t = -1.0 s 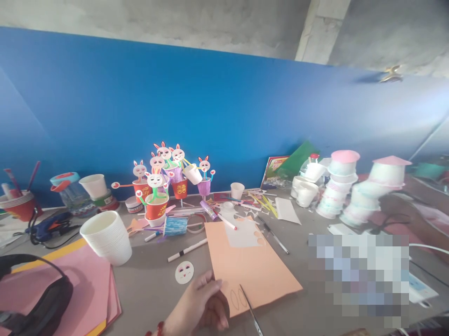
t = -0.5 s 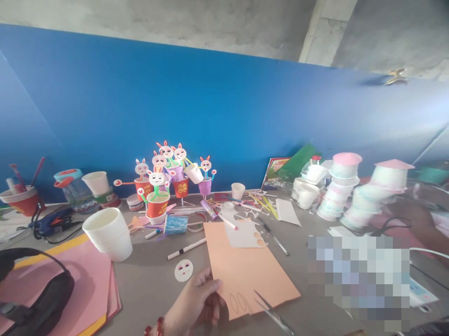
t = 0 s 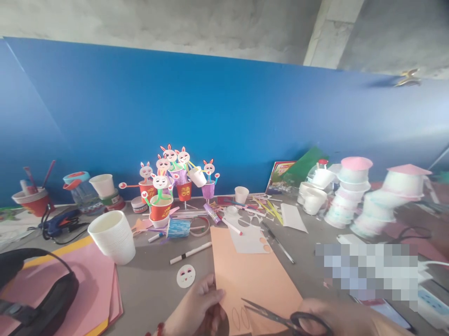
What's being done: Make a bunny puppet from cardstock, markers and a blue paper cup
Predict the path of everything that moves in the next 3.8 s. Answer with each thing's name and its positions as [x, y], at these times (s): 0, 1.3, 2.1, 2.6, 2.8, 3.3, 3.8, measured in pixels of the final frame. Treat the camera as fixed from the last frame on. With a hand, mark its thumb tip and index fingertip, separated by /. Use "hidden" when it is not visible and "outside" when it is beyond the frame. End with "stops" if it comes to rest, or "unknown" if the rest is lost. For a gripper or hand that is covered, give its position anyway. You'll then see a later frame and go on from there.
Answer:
black-handled scissors: hidden [264, 302] [261, 303] [259, 303] [259, 302] [255, 300] [250, 294]
large orange cardstock sheet: [253, 278] [247, 267] [245, 271] stops
small orange cardstock piece with drawn ears: hidden hidden hidden [231, 312] [231, 313] [229, 309] [209, 292]
left hand: [228, 288]/[227, 289] [223, 280]/[227, 290] [230, 311]/[230, 288] [231, 309]/[230, 286] [230, 309]/[229, 285] [228, 304]/[225, 280] [207, 292]/[203, 282]

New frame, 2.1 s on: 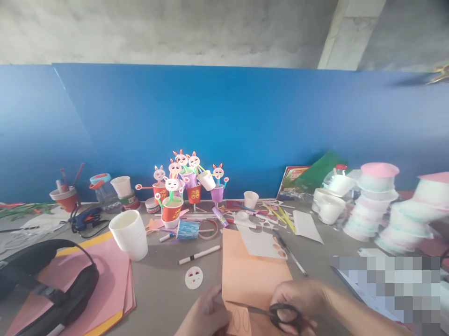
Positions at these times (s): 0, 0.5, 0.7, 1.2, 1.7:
black-handled scissors: [270, 314] [268, 314] [267, 313] [263, 310] [259, 303]
small orange cardstock piece with drawn ears: hidden [238, 320] [239, 320] [237, 316] [217, 296]
left hand: [238, 318]/[238, 295] [238, 315]/[238, 293] [237, 315]/[237, 292] [235, 310]/[233, 286] [214, 295]/[211, 285]
right hand: [278, 323]/[295, 332] [277, 328]/[293, 330] [276, 326]/[292, 329] [267, 323]/[285, 325] [274, 329]/[274, 334]

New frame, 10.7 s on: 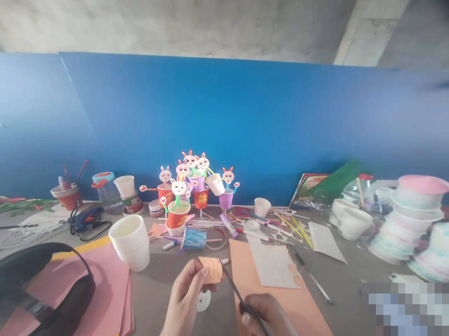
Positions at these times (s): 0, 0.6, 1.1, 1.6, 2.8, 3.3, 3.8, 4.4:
black-handled scissors: hidden [256, 283] [250, 287] [254, 285] [241, 306] stops
small orange cardstock piece with drawn ears: [211, 271] [223, 285] [233, 312] [227, 277] [219, 270] stops
left hand: [210, 265]/[208, 280] [221, 276]/[217, 293] [231, 291]/[227, 307] [222, 279]/[220, 300] [215, 273]/[217, 287] [215, 273]/[217, 288] stops

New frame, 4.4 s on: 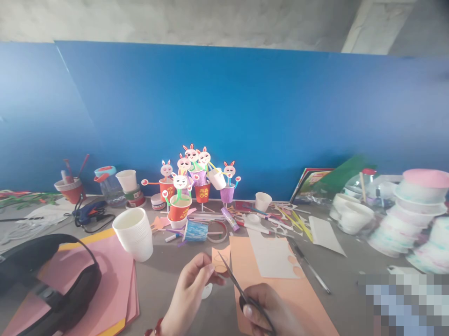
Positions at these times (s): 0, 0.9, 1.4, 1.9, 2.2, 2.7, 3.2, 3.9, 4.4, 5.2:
left hand: [218, 263]/[216, 279] [215, 263]/[215, 278] [215, 260]/[215, 277] [215, 260]/[215, 277] [216, 260]/[214, 277] [216, 260]/[216, 277] [217, 263]/[219, 279] [224, 271]/[222, 288] [223, 270]/[223, 285] [224, 267]/[222, 283]
right hand: [247, 308]/[251, 320] [247, 312]/[253, 321] [244, 312]/[256, 323] [241, 311]/[255, 324] [239, 310]/[256, 322] [235, 313]/[255, 323] [237, 307]/[256, 320] [243, 315]/[250, 326] [244, 311]/[253, 327] [238, 312]/[244, 324]

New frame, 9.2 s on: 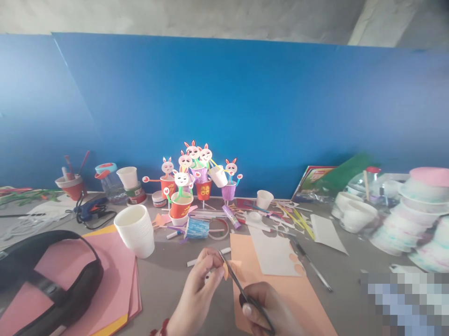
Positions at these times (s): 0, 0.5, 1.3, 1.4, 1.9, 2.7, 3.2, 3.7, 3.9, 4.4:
black-handled scissors: [243, 292] [242, 293] [243, 294] [243, 294] [244, 292] [265, 268] [239, 266] [237, 259] stops
left hand: [223, 263]/[221, 282] [222, 267]/[218, 283] [223, 270]/[218, 284] [224, 269]/[218, 284] [224, 268]/[223, 283] [225, 272]/[224, 286] [222, 272]/[221, 283] [219, 268]/[220, 280] stops
right hand: [245, 305]/[251, 319] [245, 305]/[248, 317] [247, 307]/[252, 320] [247, 309]/[254, 322] [245, 302]/[250, 315] [254, 265]/[255, 258] [248, 277]/[242, 264] [246, 267]/[243, 263] [246, 267]/[241, 264] [250, 270]/[242, 261]

